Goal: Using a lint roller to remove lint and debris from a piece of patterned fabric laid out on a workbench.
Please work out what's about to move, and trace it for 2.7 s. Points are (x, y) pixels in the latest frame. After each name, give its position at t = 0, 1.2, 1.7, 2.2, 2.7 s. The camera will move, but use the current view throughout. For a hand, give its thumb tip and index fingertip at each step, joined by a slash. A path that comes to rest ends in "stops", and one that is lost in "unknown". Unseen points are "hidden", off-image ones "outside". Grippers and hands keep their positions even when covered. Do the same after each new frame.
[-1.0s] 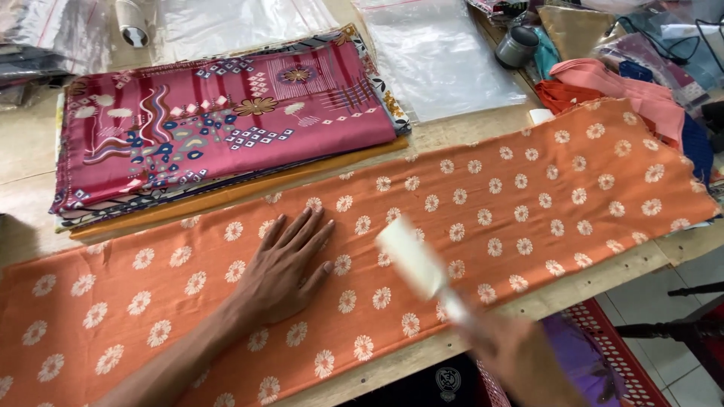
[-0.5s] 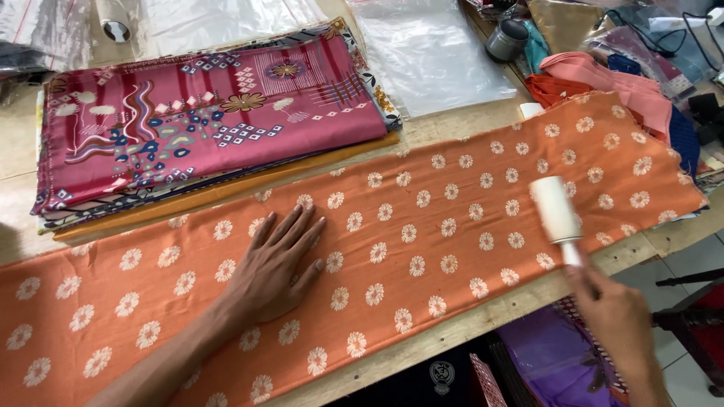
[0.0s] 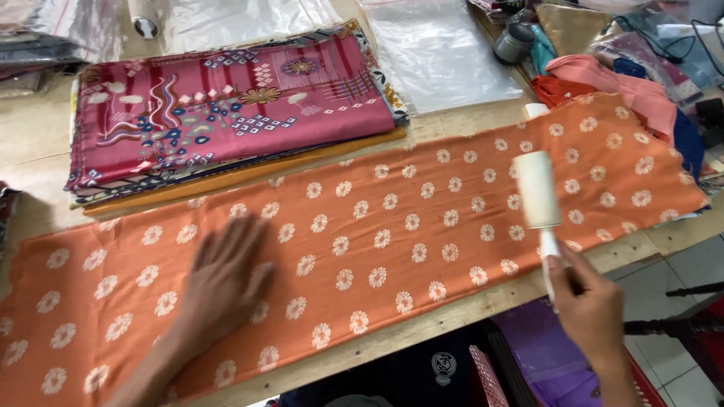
white lint roller: (541, 209) (305, 263) (305, 268) (311, 268) (195, 270)
left hand: (269, 266)/(261, 220) (329, 315)/(307, 318) (318, 325)/(302, 328) (319, 330)/(300, 309) (196, 331)/(184, 326)
right hand: (551, 266)/(554, 241) (365, 275)/(362, 227) (324, 299)/(315, 204) (329, 296)/(329, 210) (406, 163)/(417, 128)

